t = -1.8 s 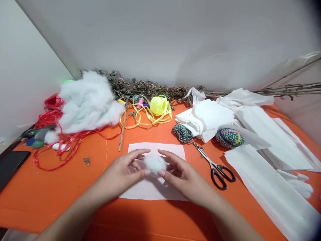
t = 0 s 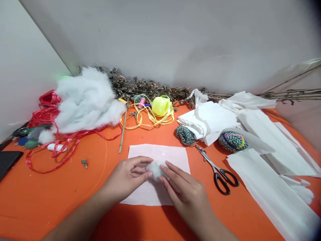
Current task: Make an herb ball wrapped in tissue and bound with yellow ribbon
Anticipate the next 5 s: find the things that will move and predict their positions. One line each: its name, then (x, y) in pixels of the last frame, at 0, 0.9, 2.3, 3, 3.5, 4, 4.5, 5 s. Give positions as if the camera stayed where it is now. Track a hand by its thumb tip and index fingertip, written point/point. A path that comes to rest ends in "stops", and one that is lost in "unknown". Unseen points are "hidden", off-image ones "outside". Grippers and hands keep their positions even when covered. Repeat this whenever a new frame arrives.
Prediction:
white square tissue wrapper: (157, 175) (157, 175) (155, 175) (161, 175) (160, 175) (163, 173) (167, 179) (166, 189)
left hand: (153, 172)/(153, 164) (159, 178)/(157, 168) (144, 155)/(141, 155) (159, 181)/(163, 162) (160, 168)/(153, 151) (171, 169)/(166, 171) (172, 183)/(171, 163) (173, 207)/(173, 173)
right hand: (166, 179)/(161, 167) (159, 178)/(156, 161) (164, 178)/(157, 162) (166, 180)/(163, 153) (166, 178)/(165, 172) (171, 179)/(170, 174) (163, 187)/(165, 179) (166, 172)/(166, 159)

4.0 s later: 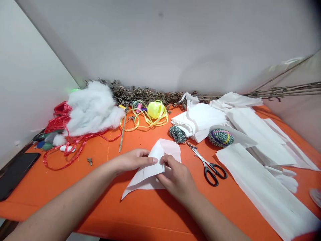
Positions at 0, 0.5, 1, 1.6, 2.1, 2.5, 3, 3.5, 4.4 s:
white square tissue wrapper: (155, 166) (157, 169) (156, 178) (145, 181) (143, 180) (149, 177) (153, 170) (154, 168) (157, 168)
left hand: (159, 160)/(158, 164) (159, 171)/(162, 157) (159, 189)/(164, 166) (158, 182)/(159, 167) (155, 169)/(158, 161) (153, 162)/(161, 158) (155, 161)/(158, 154) (149, 165)/(153, 151) (156, 165)/(155, 150)
right hand: (162, 171)/(161, 166) (153, 176)/(155, 169) (156, 163)/(157, 153) (156, 164)/(149, 166) (154, 169)/(148, 160) (161, 165)/(155, 160) (160, 168)/(156, 164) (186, 146)/(173, 140) (174, 152)/(170, 149)

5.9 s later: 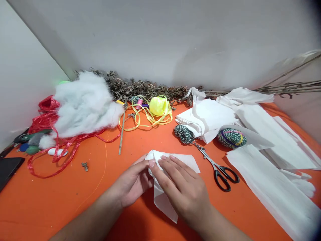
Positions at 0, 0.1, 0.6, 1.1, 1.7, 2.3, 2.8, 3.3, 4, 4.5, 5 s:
white square tissue wrapper: (161, 177) (161, 176) (155, 166) (164, 174) (165, 173) (165, 174) (151, 162) (150, 163) (159, 166) (165, 168) (165, 174)
left hand: (155, 160)/(158, 156) (154, 158)/(158, 156) (145, 149)/(148, 146) (160, 168)/(155, 150) (164, 175)/(160, 156) (165, 177)/(160, 157) (159, 163)/(153, 148) (152, 157)/(152, 150) (158, 166)/(163, 163) (166, 179)/(159, 158) (167, 182)/(162, 162)
right hand: (163, 176)/(152, 166) (162, 177)/(151, 169) (172, 166)/(178, 147) (168, 165)/(164, 158) (170, 157)/(169, 154) (166, 160)/(158, 161) (158, 175)/(153, 154) (166, 171)/(154, 161) (172, 174)/(162, 173) (166, 163)/(158, 157) (164, 165)/(156, 158)

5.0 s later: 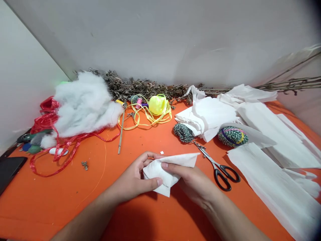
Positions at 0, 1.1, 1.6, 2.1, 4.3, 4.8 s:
white square tissue wrapper: (163, 173) (156, 164) (160, 166) (151, 164) (153, 162) (154, 164)
left hand: (164, 181)/(161, 161) (157, 164)/(154, 150) (162, 165)/(161, 157) (156, 158)/(155, 155) (155, 159)/(154, 151) (155, 160)/(156, 152)
right hand: (162, 164)/(154, 157) (168, 178)/(179, 132) (163, 157)/(156, 149) (149, 176)/(149, 151) unknown

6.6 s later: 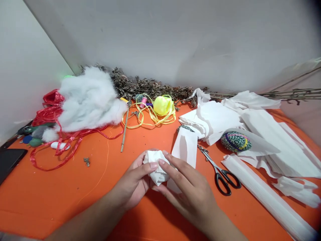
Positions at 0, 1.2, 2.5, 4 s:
white square tissue wrapper: (156, 167) (159, 165) (162, 167) (164, 167)
left hand: (159, 163)/(160, 156) (164, 166)/(160, 150) (162, 163)/(162, 154) (170, 177)/(163, 166)
right hand: (162, 182)/(160, 162) (168, 176)/(163, 165) (179, 172)/(166, 164) (174, 172)/(164, 172)

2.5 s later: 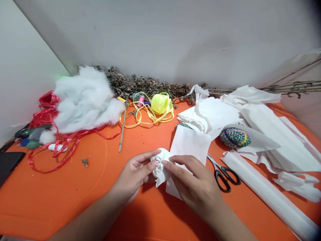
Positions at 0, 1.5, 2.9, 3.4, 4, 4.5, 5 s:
white square tissue wrapper: (160, 166) (162, 166) (161, 167) (163, 162) (164, 166) (165, 171) (166, 174)
left hand: (160, 162)/(160, 153) (167, 176)/(161, 165) (159, 161)/(157, 164) (160, 163)/(156, 145) (165, 168)/(162, 156) (166, 169)/(163, 156) (166, 168)/(165, 157)
right hand: (177, 170)/(163, 163) (172, 171)/(162, 172) (169, 170)/(165, 159) (169, 167)/(166, 148) (167, 180)/(170, 144) (164, 177)/(160, 157) (164, 181)/(156, 162)

